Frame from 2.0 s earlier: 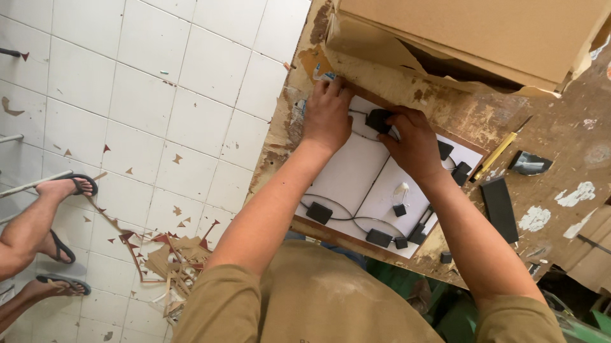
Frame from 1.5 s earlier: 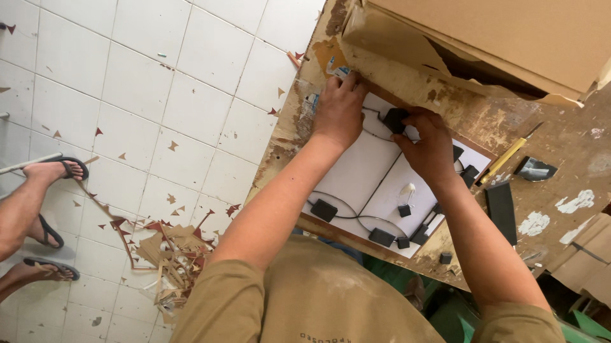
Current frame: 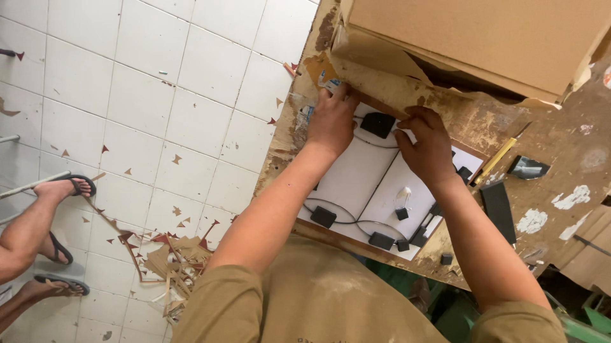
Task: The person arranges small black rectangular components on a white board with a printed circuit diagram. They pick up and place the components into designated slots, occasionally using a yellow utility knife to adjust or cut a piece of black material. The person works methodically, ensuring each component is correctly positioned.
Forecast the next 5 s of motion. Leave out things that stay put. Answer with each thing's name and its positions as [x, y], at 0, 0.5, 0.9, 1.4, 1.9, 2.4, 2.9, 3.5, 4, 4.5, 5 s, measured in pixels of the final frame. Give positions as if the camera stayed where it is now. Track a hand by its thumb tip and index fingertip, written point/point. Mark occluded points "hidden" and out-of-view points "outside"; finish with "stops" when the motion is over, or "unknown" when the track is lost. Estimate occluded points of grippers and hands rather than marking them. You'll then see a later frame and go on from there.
black foam block with angled corner: [377, 124] [377, 121] [370, 120] [374, 124] [377, 126] [387, 129] [384, 128] [389, 127] [384, 124] [379, 122] [383, 128]
left hand: [353, 124]/[354, 104] [354, 125]/[356, 103] [351, 123]/[355, 106] [350, 121]/[355, 104] [350, 116]/[357, 102] [377, 132]/[387, 116] [377, 135]/[384, 114] [380, 135]/[392, 114] [376, 125]/[380, 105] [370, 132]/[374, 113] [373, 125]/[374, 116]
right hand: [394, 132]/[398, 125] [374, 132]/[369, 120] [369, 133]/[364, 123] [373, 134]/[367, 124] [378, 135]/[377, 117] [385, 136]/[392, 126] [386, 136]/[390, 134] [396, 130]/[397, 129] [394, 132]/[394, 129] [386, 132]/[391, 127] [383, 124]/[392, 120]

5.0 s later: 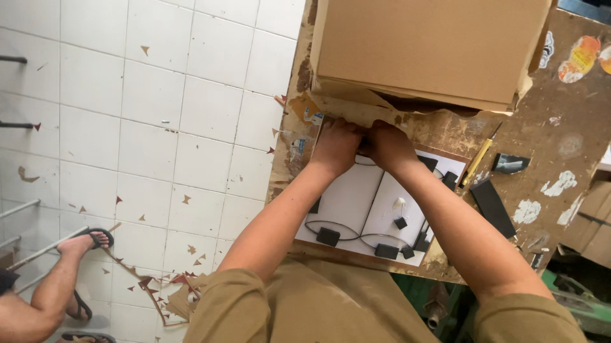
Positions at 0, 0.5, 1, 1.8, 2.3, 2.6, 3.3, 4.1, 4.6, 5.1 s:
left hand: [355, 142]/[355, 134] [354, 144]/[352, 148] [353, 138]/[352, 141] [355, 159]/[357, 160] [358, 151]/[357, 152] [355, 153]/[358, 152] [350, 169]/[355, 162] [341, 175]/[347, 159] [362, 148]/[380, 129] [353, 146]/[380, 129]
right hand: [363, 142]/[370, 137] [370, 141]/[371, 134] [365, 147]/[367, 140] [374, 153]/[374, 148] [377, 149]/[376, 140] [381, 155]/[380, 147] [412, 254]/[413, 243] [406, 272]/[408, 262] [410, 284]/[411, 273] [405, 286]/[405, 276]

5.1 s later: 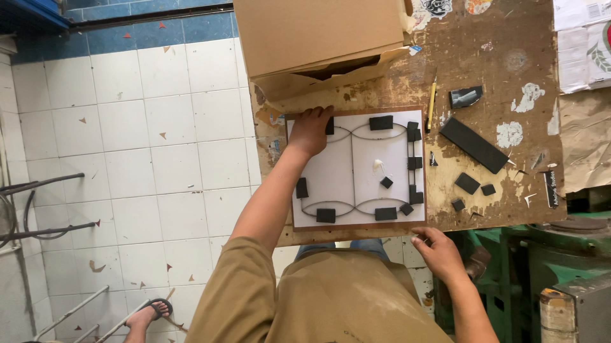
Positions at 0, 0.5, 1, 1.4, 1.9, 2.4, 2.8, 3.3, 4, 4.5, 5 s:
yellow utility knife: [432, 103] [432, 103] [432, 103] [432, 103] [444, 91] [537, 157] [484, 174] [446, 157] [437, 167] stops
black rectangular foam block: [302, 188] [302, 188] [302, 188] [302, 188] [302, 188] [302, 188] [302, 188] [298, 188] [302, 192] [283, 202] [279, 197]
small black foam square: [386, 182] [386, 182] [386, 182] [386, 182] [386, 182] [386, 182] [386, 182] [386, 182] [383, 183] [382, 173] [362, 181]
left hand: [315, 132]/[331, 110] [320, 129]/[325, 129] [279, 180]/[282, 177] [288, 232]/[289, 225] [324, 277]/[313, 266] [312, 229]/[308, 219] [298, 209]/[295, 201] [306, 195]/[295, 186] [300, 196]/[298, 184] [282, 208]/[284, 188] [275, 200]/[279, 178]
right hand: [413, 240]/[412, 232] [406, 232]/[405, 224] [431, 210]/[430, 202] [431, 113]/[433, 112] [442, 99]/[444, 99] [526, 171]/[537, 160] [477, 177]/[481, 175] [442, 169]/[454, 162] [383, 189]/[384, 184] [381, 176]/[383, 171] [364, 184]/[366, 178]

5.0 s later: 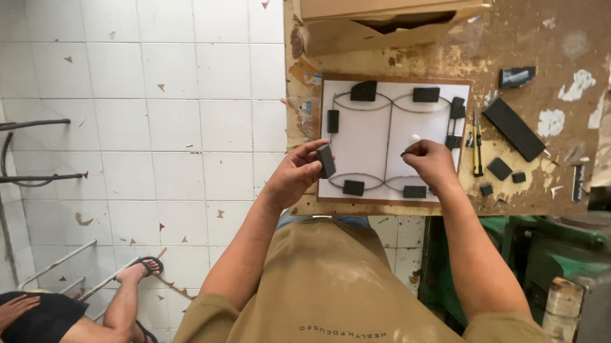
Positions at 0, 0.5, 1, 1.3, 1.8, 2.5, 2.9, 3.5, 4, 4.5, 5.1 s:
black rectangular foam block: [326, 161] [339, 150] [330, 152] [324, 154] [325, 149] [321, 141] [324, 143] [325, 138] [322, 142] [267, 149] [329, 195]
small black foam square: [404, 154] [351, 149] [339, 151] [342, 153] [344, 144] [337, 154] [337, 132] [337, 145] [336, 163] [412, 151] [414, 150]
left hand: [320, 164]/[324, 140] [338, 160]/[337, 127] [330, 167]/[331, 135] [323, 165]/[323, 132] [325, 161]/[321, 133] [317, 145]/[324, 134] [319, 147]/[328, 137] [325, 151]/[323, 122] [317, 147]/[317, 115] [261, 153]/[262, 125] [319, 200]/[331, 176]
right hand: [405, 158]/[406, 151] [349, 154]/[357, 143] [342, 156]/[346, 146] [343, 159]/[346, 150] [347, 149]/[352, 138] [344, 148]/[346, 140] [344, 127]/[345, 122] [340, 141]/[344, 133] [331, 168]/[338, 155] [408, 155]/[414, 152] [346, 193]/[337, 194]

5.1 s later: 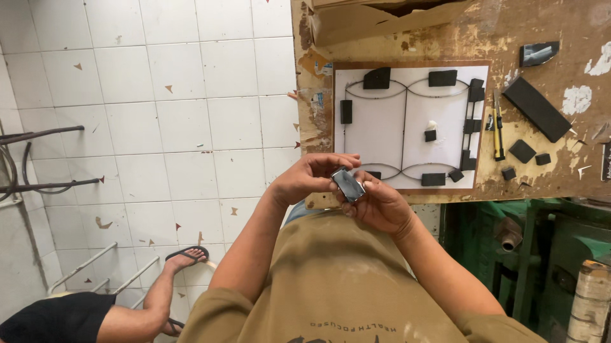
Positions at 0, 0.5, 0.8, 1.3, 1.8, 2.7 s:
black rectangular foam block: [347, 185] [367, 161] [354, 152] [348, 153] stops
left hand: [338, 190]/[348, 165] [325, 171]/[332, 142] [319, 154]/[317, 145] [338, 149]/[338, 141] [341, 151]/[342, 141] [342, 154]/[340, 140]
right hand: [364, 182]/[354, 184] [372, 169]/[370, 160] [352, 163]/[359, 155] [344, 163]/[349, 152] [350, 161]/[349, 147] [346, 163]/[344, 149]

